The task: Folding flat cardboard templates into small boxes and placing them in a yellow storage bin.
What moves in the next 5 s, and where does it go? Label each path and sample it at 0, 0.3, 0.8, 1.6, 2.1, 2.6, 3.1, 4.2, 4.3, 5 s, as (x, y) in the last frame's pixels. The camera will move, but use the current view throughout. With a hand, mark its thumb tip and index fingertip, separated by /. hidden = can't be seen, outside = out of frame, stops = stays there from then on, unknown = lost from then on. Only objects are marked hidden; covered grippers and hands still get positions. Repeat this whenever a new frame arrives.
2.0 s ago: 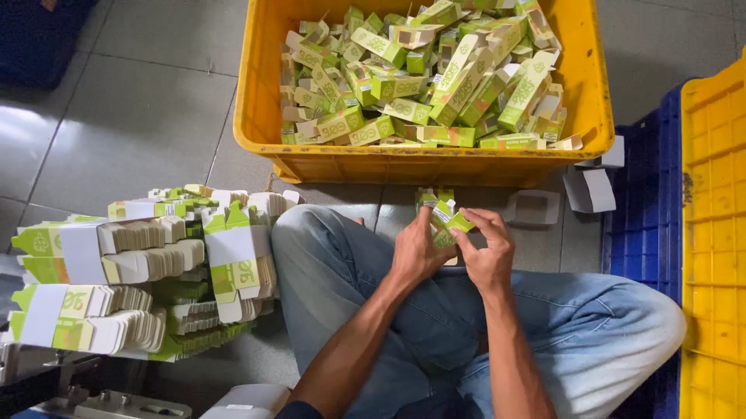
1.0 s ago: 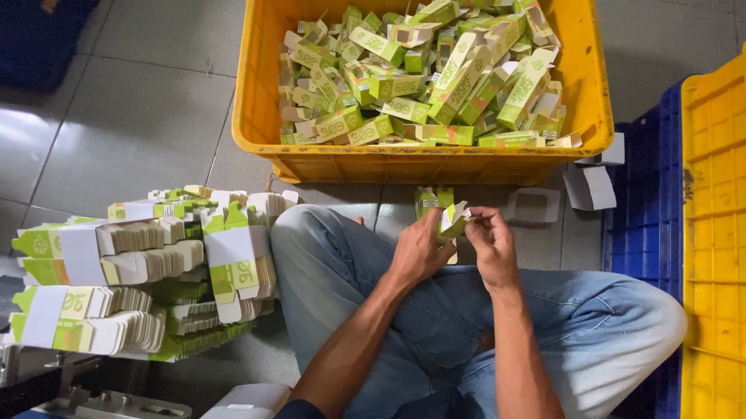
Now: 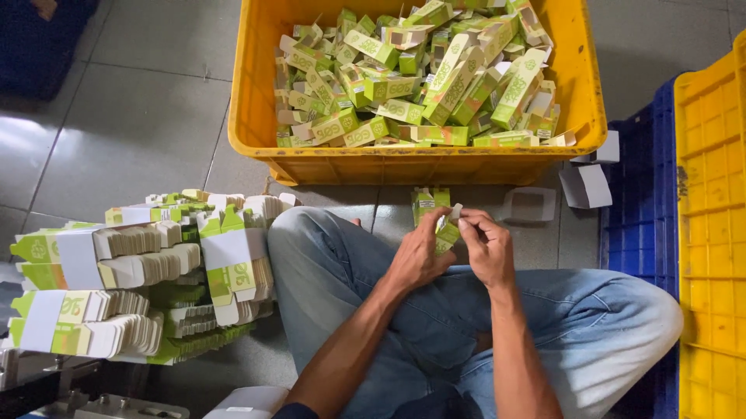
green and cream carton: (446, 232) (447, 236) (451, 237) (449, 238) (453, 240) (452, 237) (444, 236) (462, 226) (475, 221) (441, 142)
left hand: (449, 255)/(450, 210) (455, 256)/(455, 222) (454, 256)/(457, 223) (452, 258)/(453, 217) (453, 262)/(455, 221) (454, 261)/(452, 221) (451, 254)/(447, 215) (459, 253)/(440, 205) (454, 250)/(431, 203) (449, 242)/(438, 218)
right hand: (461, 223)/(455, 229) (460, 224)/(458, 229) (461, 230)/(463, 216) (459, 230)/(460, 222) (460, 229)/(462, 221) (460, 228)/(461, 227) (444, 239)/(447, 226) (478, 223)/(489, 233) (505, 212)/(511, 219) (460, 242)/(458, 229)

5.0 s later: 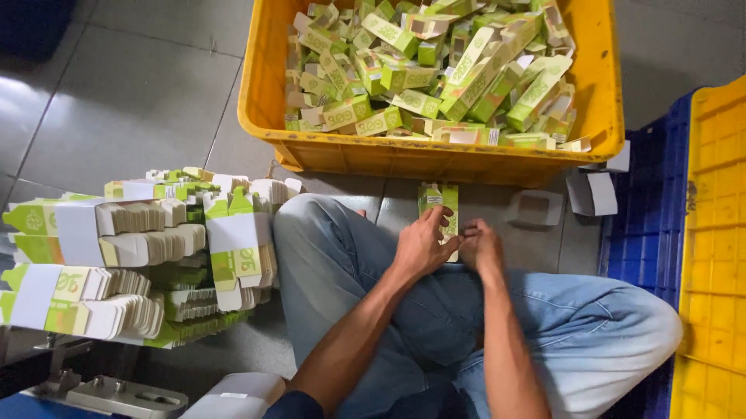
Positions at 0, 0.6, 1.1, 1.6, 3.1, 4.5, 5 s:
green and cream carton: (441, 214) (442, 215) (455, 232) (447, 233) (462, 230) (457, 238) (536, 201)
left hand: (458, 239)/(448, 214) (455, 243)/(446, 217) (447, 245)/(440, 220) (450, 239)/(426, 223) (464, 241)/(453, 217) (458, 255)/(452, 219) (468, 242)/(420, 182)
right hand: (464, 239)/(464, 226) (462, 242)/(460, 228) (456, 242)/(457, 232) (448, 248)/(450, 240) (465, 223)/(458, 224) (466, 236)/(461, 236) (565, 222)/(581, 218)

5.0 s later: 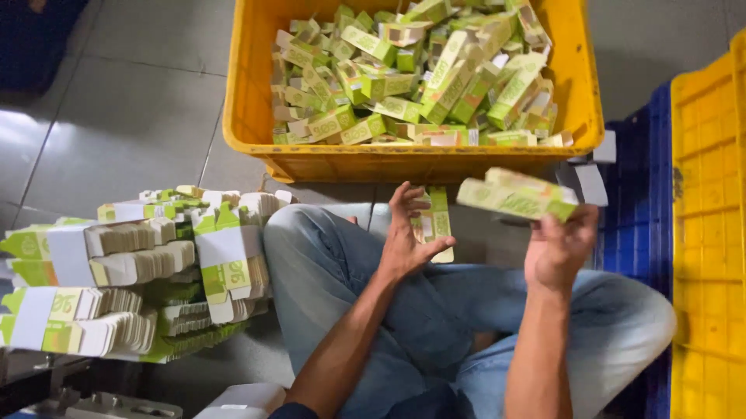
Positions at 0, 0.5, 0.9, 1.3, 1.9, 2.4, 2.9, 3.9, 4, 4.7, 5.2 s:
green and cream carton: (515, 197) (297, 123) stops
green and cream carton: (435, 221) (435, 220) (426, 223) (446, 227) (445, 238) (442, 238) (439, 237) (434, 245) (433, 244) (435, 227) (416, 225)
left hand: (457, 241)/(407, 184) (431, 219)/(418, 197) (463, 242)/(435, 211) (457, 247)/(444, 213) (460, 256)/(443, 226) (461, 259)/(446, 224) (460, 259)/(444, 220) (456, 268)/(460, 221) (456, 269)/(461, 222) (458, 251)/(429, 217) (445, 251)/(440, 245)
right hand: (551, 215)/(568, 211) (436, 234)/(458, 230) (446, 259)/(449, 249) (456, 229)/(462, 219) (460, 233)/(462, 229) (457, 238)/(457, 232) (446, 252)/(450, 229) (455, 239)/(454, 239) (454, 242)/(451, 242) (464, 249)/(488, 235) (455, 251)/(472, 236)

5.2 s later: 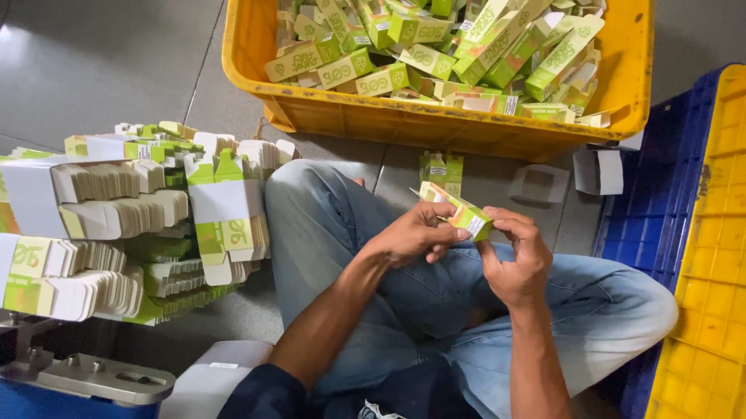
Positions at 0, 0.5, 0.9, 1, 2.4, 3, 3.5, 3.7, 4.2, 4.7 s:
green and cream carton: (456, 211) (453, 212) (473, 202) (535, 184) hidden hidden hidden hidden hidden hidden
green and cream carton: (441, 173) (441, 173) (441, 173) (441, 173) (463, 216) (466, 227) (466, 228) (466, 228) (463, 222) (516, 42)
left hand: (465, 234)/(460, 227) (466, 224)/(461, 229) (459, 227)/(459, 199) (425, 209)/(422, 155) (465, 237)/(459, 196) (480, 248)/(461, 210) (479, 249)/(461, 208) (479, 250)/(460, 208) (474, 249)/(457, 200) (434, 188)/(403, 150)
right hand: (473, 234)/(498, 222) (470, 231)/(478, 224) (486, 227)/(507, 225) (550, 221)/(578, 231) (474, 219)/(484, 210) (483, 216)/(495, 208) (477, 220)/(482, 214) (475, 223)/(475, 216) (462, 246)/(469, 218) (534, 150)/(562, 119)

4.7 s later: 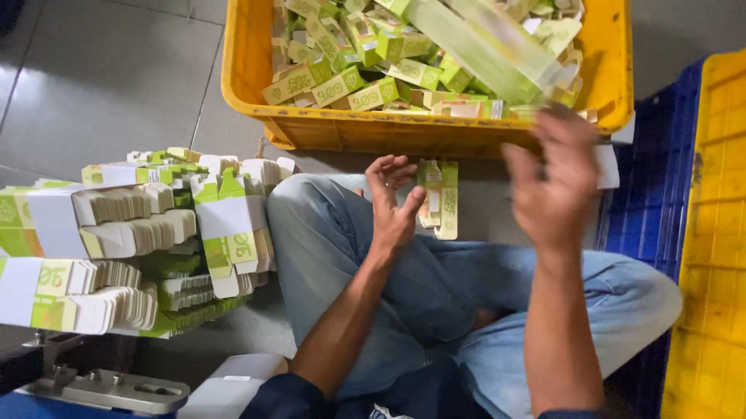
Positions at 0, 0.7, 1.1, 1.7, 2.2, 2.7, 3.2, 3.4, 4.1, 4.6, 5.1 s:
green and cream carton: (439, 197) (441, 185) (455, 207) (453, 203) (454, 213) (454, 215) (452, 210) (466, 204) hidden hidden hidden
green and cream carton: hidden hidden (439, 173) (439, 173) (439, 173) (439, 173) (439, 173) (439, 173) (444, 196) (444, 198) (449, 205)
left hand: (424, 190)/(393, 158) (467, 205)/(422, 169) (467, 220)/(449, 195) (460, 221)/(449, 195) (470, 230)/(447, 198) (474, 233)/(450, 198) (462, 236)/(444, 193) (480, 238)/(443, 173) (455, 197)/(422, 161) (463, 225)/(441, 186) (461, 218)/(440, 182)
right hand: (511, 147)/(533, 116) (456, 208)/(464, 214) (449, 222)/(467, 196) (464, 210)/(462, 206) (459, 215)/(470, 203) (461, 209)/(464, 202) (450, 232)/(459, 191) (473, 219)/(496, 207) (450, 217)/(467, 216) (453, 228)/(467, 207) (451, 215)/(456, 199)

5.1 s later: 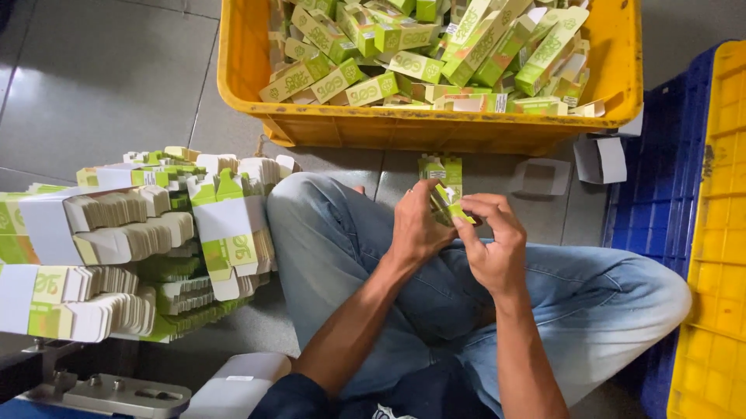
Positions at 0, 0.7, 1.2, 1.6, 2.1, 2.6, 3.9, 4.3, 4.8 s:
green and cream carton: (450, 206) (453, 211) (453, 209) (456, 217) (454, 219) (453, 214) (257, 14) stops
green and cream carton: (441, 171) (441, 171) (441, 171) (441, 171) (441, 171) (441, 171) (432, 187) (451, 210) (447, 214)
left hand: (463, 218)/(441, 182) (458, 226)/(455, 194) (461, 228)/(454, 197) (465, 230)/(452, 197) (474, 234)/(451, 199) (462, 236)/(447, 193) (470, 213)/(417, 168) (453, 226)/(453, 200) (452, 237)/(449, 201)
right hand: (453, 217)/(458, 201) (459, 216)/(473, 201) (458, 209)/(471, 200) (461, 209)/(470, 203) (458, 212)/(463, 209) (449, 232)/(453, 202) (447, 214)/(448, 222) (445, 220)/(462, 202) (454, 215)/(457, 209)

